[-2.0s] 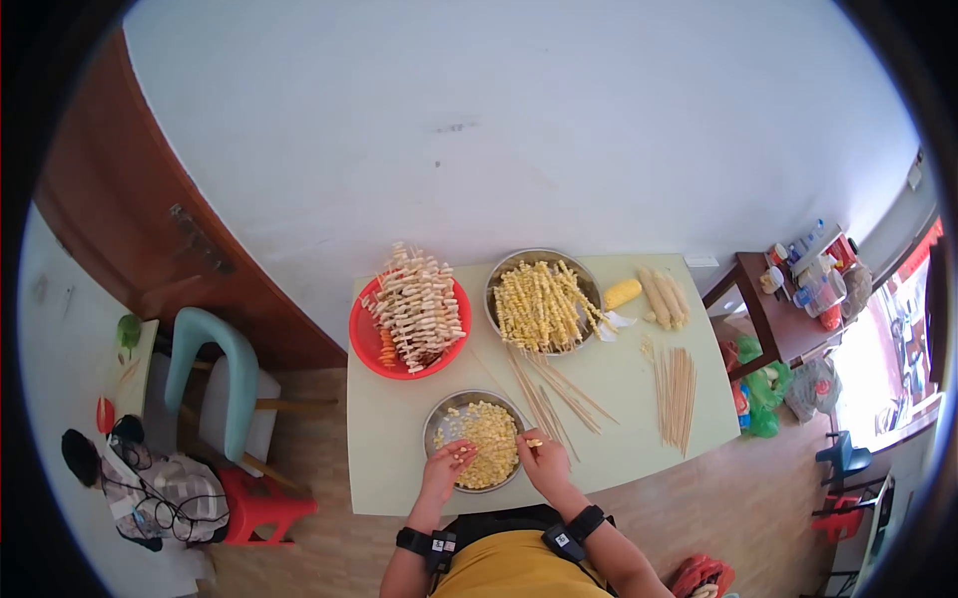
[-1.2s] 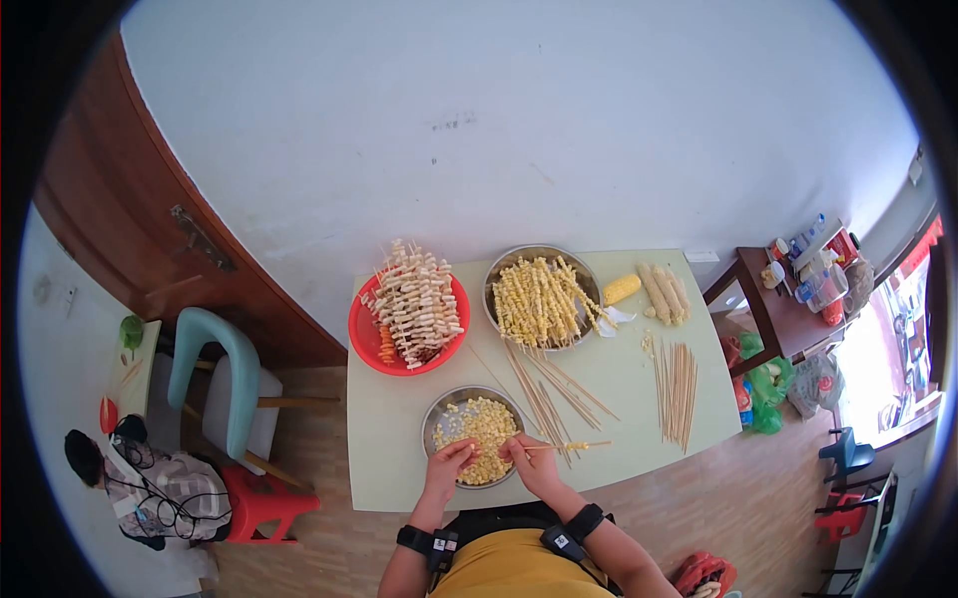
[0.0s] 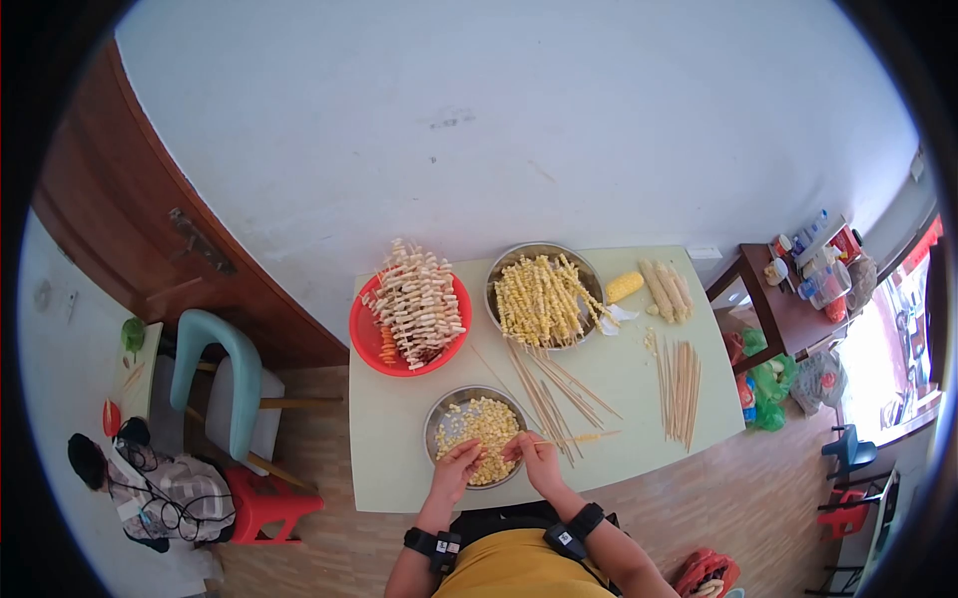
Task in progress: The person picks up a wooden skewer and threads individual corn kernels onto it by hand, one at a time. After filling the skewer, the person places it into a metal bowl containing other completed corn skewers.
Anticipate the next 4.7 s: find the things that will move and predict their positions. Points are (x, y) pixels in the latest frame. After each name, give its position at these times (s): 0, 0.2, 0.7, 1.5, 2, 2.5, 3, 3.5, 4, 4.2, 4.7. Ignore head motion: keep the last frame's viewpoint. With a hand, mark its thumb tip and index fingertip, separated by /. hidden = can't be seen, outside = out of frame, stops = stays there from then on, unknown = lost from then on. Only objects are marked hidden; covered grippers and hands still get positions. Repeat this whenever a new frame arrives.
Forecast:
wooden skewer with corn kernels: (563, 440) (563, 440) (493, 434) (526, 443) (516, 437) (526, 441) (530, 476) (531, 470) (544, 471) (545, 474) (546, 466)
left hand: (473, 450)/(477, 441) (473, 449)/(478, 445) (448, 441)/(450, 439) (492, 446)/(502, 444) (451, 453)/(461, 446) (447, 461)/(455, 443) (454, 445)/(460, 442) stops
right hand: (522, 438)/(509, 450) (529, 435)/(512, 446) (550, 429)/(535, 423) (522, 442)/(515, 437) (507, 439)/(512, 440) (491, 440)/(490, 445) (484, 451)/(478, 455) (484, 448)/(477, 454) (497, 450)/(490, 456) (497, 451)/(491, 456) (504, 444)/(492, 450)

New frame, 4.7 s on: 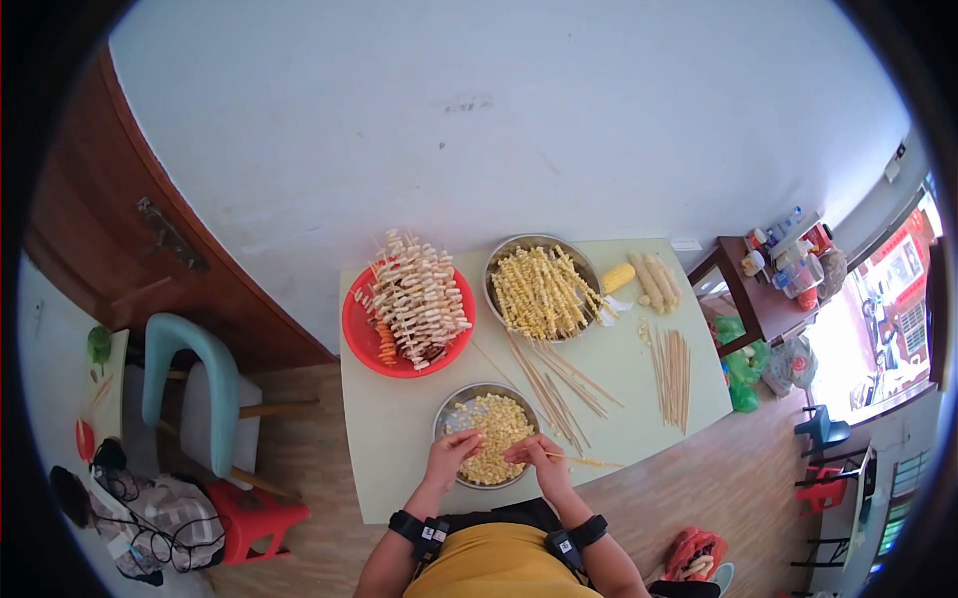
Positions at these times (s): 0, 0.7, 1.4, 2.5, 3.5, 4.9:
wooden skewer with corn kernels: (575, 459) (547, 458) (501, 450) (523, 437) (565, 450) (579, 455)
left hand: (476, 441)/(480, 435) (486, 452)/(491, 453) (525, 448)/(526, 446) (444, 438)/(451, 437) (459, 447)/(464, 439) (472, 445)/(477, 440)

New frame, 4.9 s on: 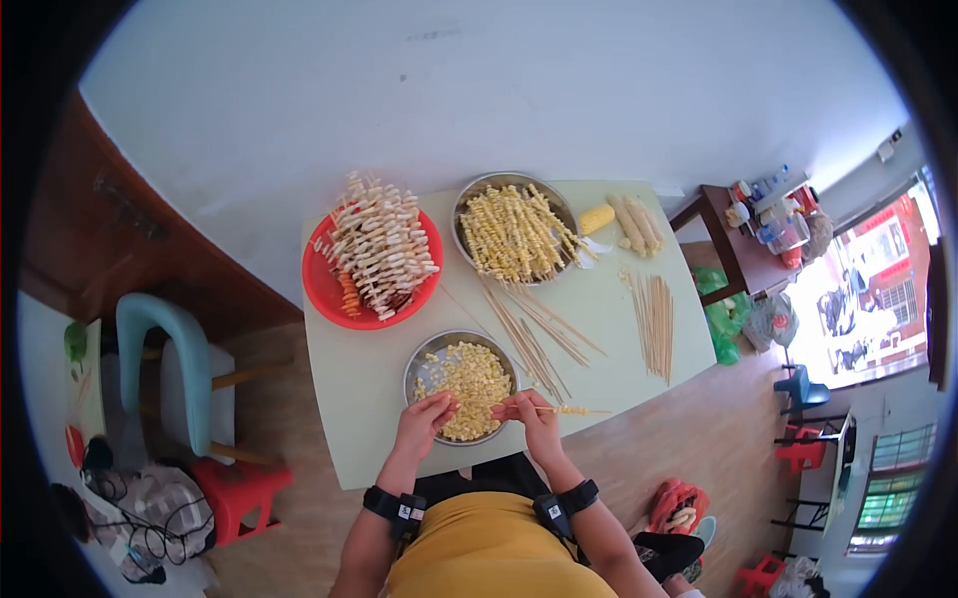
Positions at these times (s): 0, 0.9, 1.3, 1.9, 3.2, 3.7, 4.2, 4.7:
wooden skewer with corn kernels: (560, 410) (516, 404) (496, 401) (514, 402) (550, 414) (551, 423) (545, 426) (541, 426)
left hand: (444, 400)/(449, 394) (485, 406)/(488, 404) (467, 402)/(469, 399) (462, 398)/(466, 399) (444, 405)/(446, 392) (445, 409)/(441, 400) stops
right hand: (521, 397)/(508, 405) (508, 394)/(494, 397) (509, 396)/(488, 398) (505, 399)/(486, 406) (510, 414)/(506, 413) (513, 417)/(506, 419) (507, 422)/(502, 422) (505, 420)/(499, 421)

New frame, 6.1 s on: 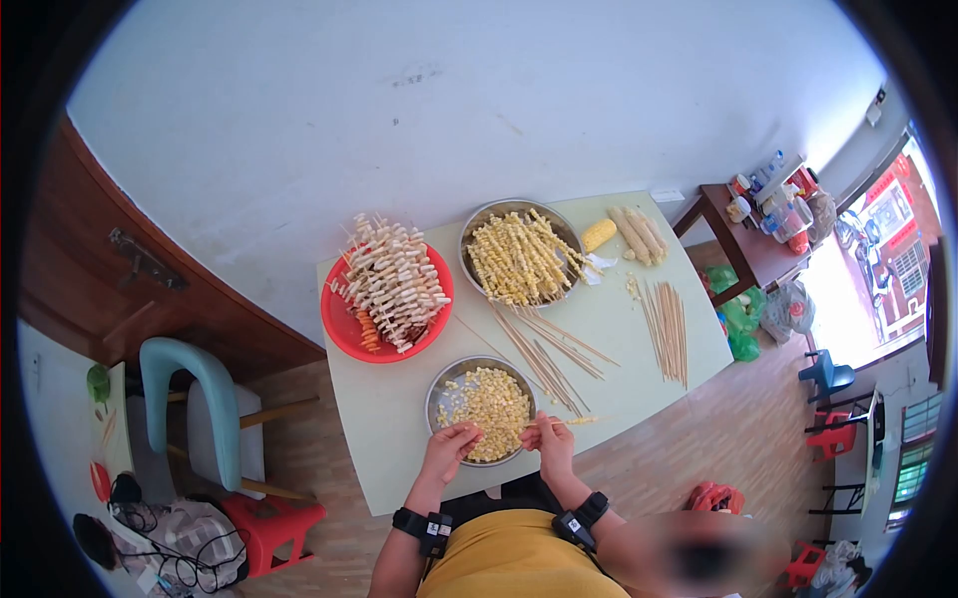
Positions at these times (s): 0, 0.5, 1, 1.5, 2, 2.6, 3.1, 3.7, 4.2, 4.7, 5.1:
wooden skewer with corn kernels: (560, 422) (491, 423) (469, 435) (565, 423) (546, 453) (528, 462) (530, 456) (540, 463) (539, 466) (528, 451) (531, 427)
left hand: (469, 429)/(473, 424) (457, 427)/(460, 424) (493, 437)/(495, 432) (459, 434)/(466, 425) (453, 431)/(455, 422) (455, 431)/(454, 420) (457, 434)/(459, 423) (452, 424)/(455, 430) (449, 408)/(449, 417) (500, 427)/(499, 433) (494, 419)/(501, 428)
right hand: (545, 415)/(535, 426) (556, 414)/(535, 417) (527, 422)/(512, 424) (545, 421)/(550, 420) (523, 454)/(522, 448) (510, 463)/(511, 456) (511, 459)/(513, 453) (518, 462)/(518, 457) (518, 461)/(514, 454) (515, 450)/(514, 443) (516, 428)/(517, 423)

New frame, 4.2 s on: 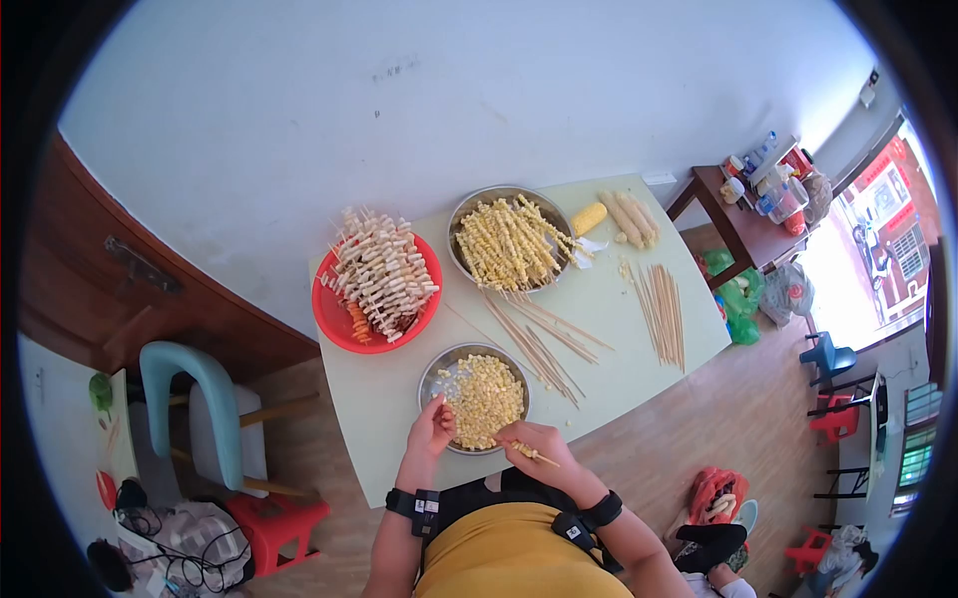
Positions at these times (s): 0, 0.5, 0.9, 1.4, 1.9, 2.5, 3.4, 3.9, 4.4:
wooden skewer with corn kernels: (528, 451) (519, 437) (521, 413) (517, 407) (521, 407) (506, 407) (519, 394) (536, 403) (505, 396)
left hand: (440, 396)/(440, 405) (492, 413)/(491, 420) (485, 406)/(492, 415) (487, 410)/(492, 416) (476, 394)/(485, 408) (464, 391)/(468, 415) (454, 406)/(459, 406) (450, 413)/(460, 409) (446, 415)/(454, 411)
right hand: (508, 447)/(503, 439) (506, 436)/(504, 428) (506, 413)/(507, 409) (500, 409)/(498, 406) (492, 411)/(491, 405) (477, 413)/(473, 405) (492, 386)/(484, 389) (497, 400)/(492, 406) (522, 382)/(500, 381)

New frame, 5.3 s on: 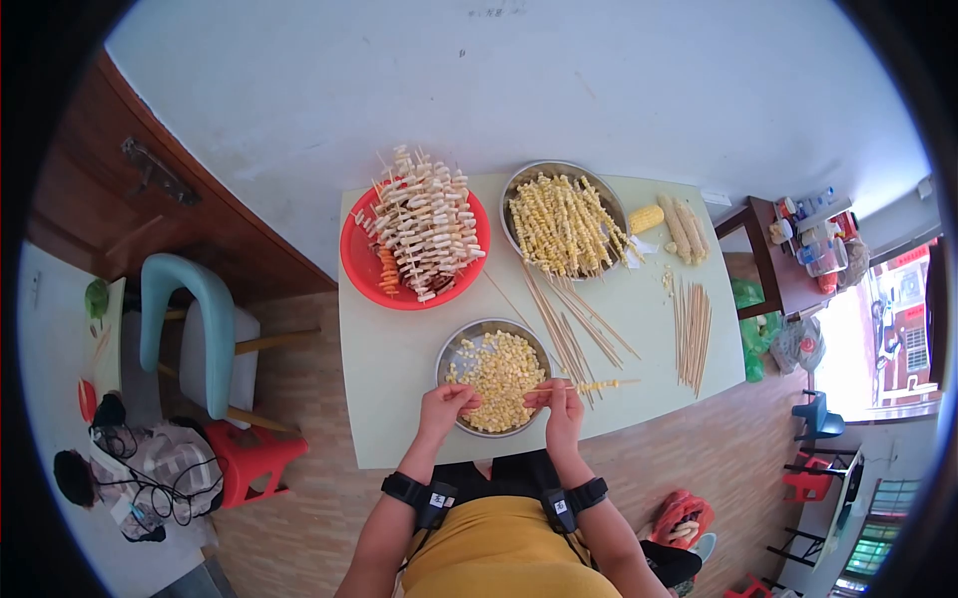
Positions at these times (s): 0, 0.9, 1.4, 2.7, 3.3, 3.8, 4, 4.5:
wooden skewer with corn kernels: (584, 387) (568, 405) (551, 408) (545, 404) (544, 385) (548, 382) (536, 377) (573, 385)
left hand: (468, 391)/(472, 390) (476, 400)/(478, 394) (477, 407)/(477, 400) (476, 385)/(483, 378) (518, 382)/(522, 375) (481, 402)/(478, 387) (481, 405)/(481, 394) (477, 399)/(473, 392)
right hand: (559, 384)/(542, 387) (522, 404)/(522, 402) (515, 407)/(516, 406) (522, 393)/(520, 388) (530, 367)/(516, 364) (532, 368)/(533, 374) (518, 369)/(523, 368) (535, 367)/(524, 376)

